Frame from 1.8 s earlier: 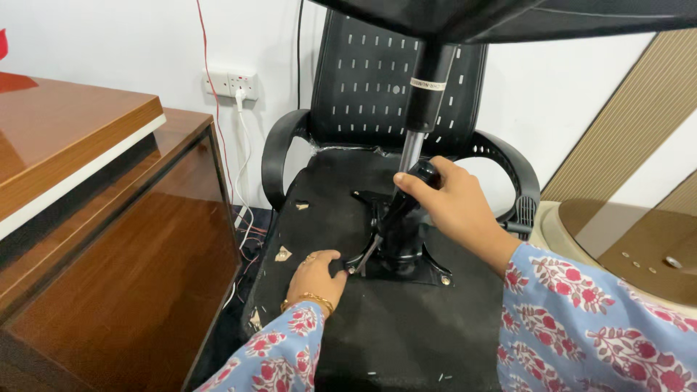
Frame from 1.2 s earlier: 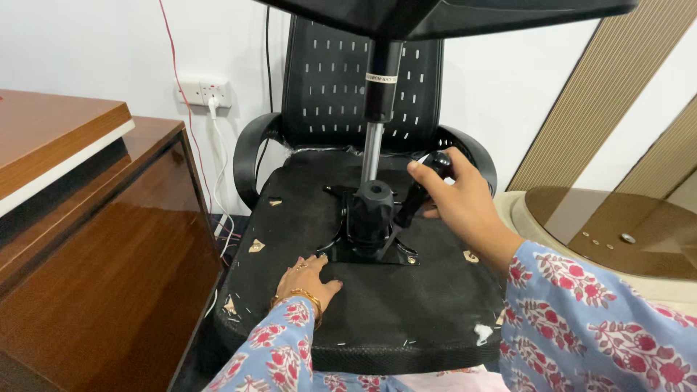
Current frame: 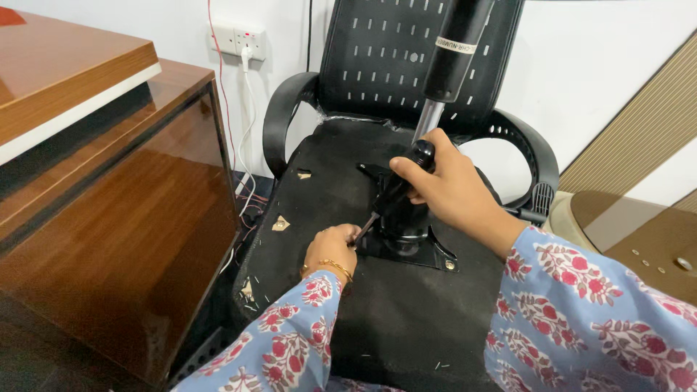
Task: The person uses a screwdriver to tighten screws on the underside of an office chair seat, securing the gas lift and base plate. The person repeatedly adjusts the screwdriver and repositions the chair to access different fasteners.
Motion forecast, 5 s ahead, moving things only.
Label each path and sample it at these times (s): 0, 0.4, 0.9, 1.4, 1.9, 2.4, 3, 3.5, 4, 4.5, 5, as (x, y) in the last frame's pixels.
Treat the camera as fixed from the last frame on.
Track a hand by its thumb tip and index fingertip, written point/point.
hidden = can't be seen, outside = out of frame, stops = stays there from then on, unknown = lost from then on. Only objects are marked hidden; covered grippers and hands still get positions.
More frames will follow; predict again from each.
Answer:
black-handled screwdriver: (391, 196) (386, 187) (388, 188) (377, 183) (385, 184) (386, 182) (384, 180) (389, 183) (384, 186) (377, 188) (378, 190)
left hand: (351, 245)/(359, 230) (372, 220)/(369, 213) (383, 211)/(369, 198) (381, 207)/(367, 195) (387, 205)/(368, 191) (390, 198)/(378, 182) (385, 204)/(375, 182) (386, 206)/(378, 185) (387, 210)/(378, 187) (380, 209)/(369, 186) (380, 209)/(370, 189)
right hand: (395, 163)/(416, 158) (384, 165)/(406, 148) (380, 160)/(403, 139) (371, 162)/(397, 147) (381, 161)/(409, 147) (381, 160)/(406, 140) (390, 162)/(402, 133) (390, 161)/(399, 129) (392, 170)/(391, 133) (370, 162)/(370, 117) (371, 165)/(385, 128)

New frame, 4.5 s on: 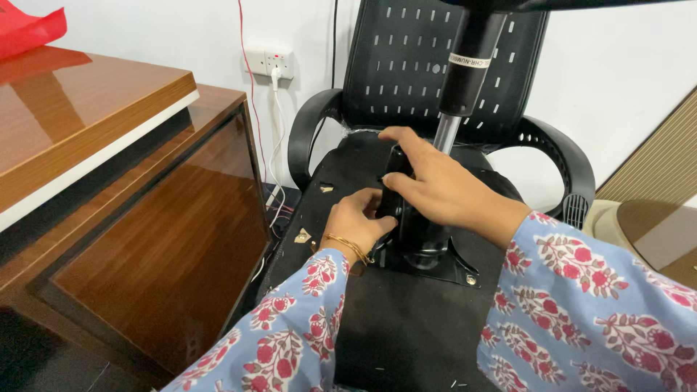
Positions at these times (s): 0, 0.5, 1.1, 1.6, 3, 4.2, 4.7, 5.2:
black-handled screwdriver: (390, 199) (391, 201) (394, 200) (395, 198) (405, 203) (398, 214) (401, 220) (402, 213)
left hand: (395, 220)/(384, 197) (395, 220)/(385, 200) (404, 208)/(389, 196) (411, 209)/(390, 186) (373, 253)/(379, 236) (374, 253)/(382, 241) stops
right hand: (378, 175)/(379, 132) (381, 178)/(396, 141) (388, 178)/(411, 151) (405, 181)/(410, 151) (405, 188)/(430, 149) (392, 199)/(415, 180) (397, 206)/(419, 188) (392, 214)/(427, 155)

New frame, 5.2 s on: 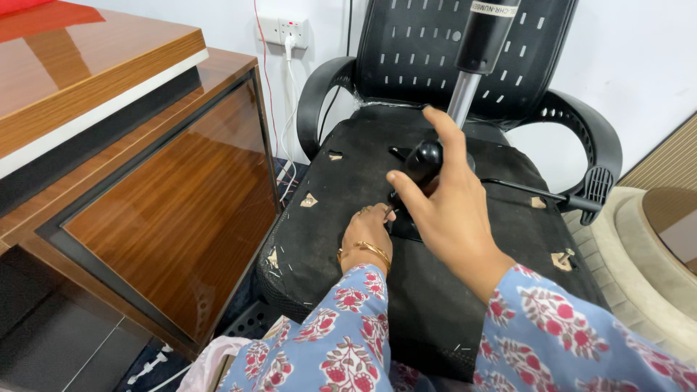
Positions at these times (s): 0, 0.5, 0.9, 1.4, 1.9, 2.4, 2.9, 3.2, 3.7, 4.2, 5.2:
black-handled screwdriver: (407, 180) (419, 174) (428, 190) (434, 197) (441, 198) (446, 211) (477, 198) (440, 189) (419, 181) (409, 162) (412, 169)
left hand: (378, 226)/(388, 215) (380, 229)/(380, 211) (381, 227)/(382, 213) (382, 228)/(381, 219) (380, 228)/(382, 221) (383, 229)/(386, 230) (380, 228)/(380, 211) (375, 224)/(380, 211) (380, 224)/(383, 210) (388, 213)/(382, 199) (429, 184)/(410, 158)
right hand: (396, 180)/(436, 120) (434, 139)/(454, 116) (441, 186)/(436, 141) (451, 186)/(456, 143) (453, 198)/(477, 161) (471, 217)/(488, 180) (507, 171)/(522, 158) (471, 156)/(490, 144) (435, 145)/(457, 132) (402, 124)/(444, 110) (415, 157)/(443, 129)

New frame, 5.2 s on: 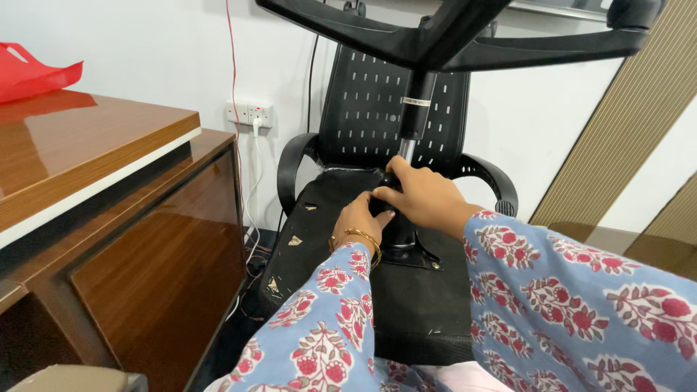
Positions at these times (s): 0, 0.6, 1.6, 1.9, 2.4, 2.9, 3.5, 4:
black-handled screwdriver: (379, 204) (394, 213) (386, 211) (382, 210) (376, 204) (367, 204) (379, 206) (380, 206)
left hand: (392, 213)/(375, 197) (365, 244)/(364, 222) (356, 268)/(349, 245) (358, 261)/(353, 253) stops
right hand: (381, 193)/(396, 174) (397, 200)/(418, 188) (395, 185)/(418, 181) (389, 180)/(406, 173) (375, 178)/(392, 169) (368, 178)/(373, 163) (387, 183)/(393, 169) (390, 190)/(386, 169)

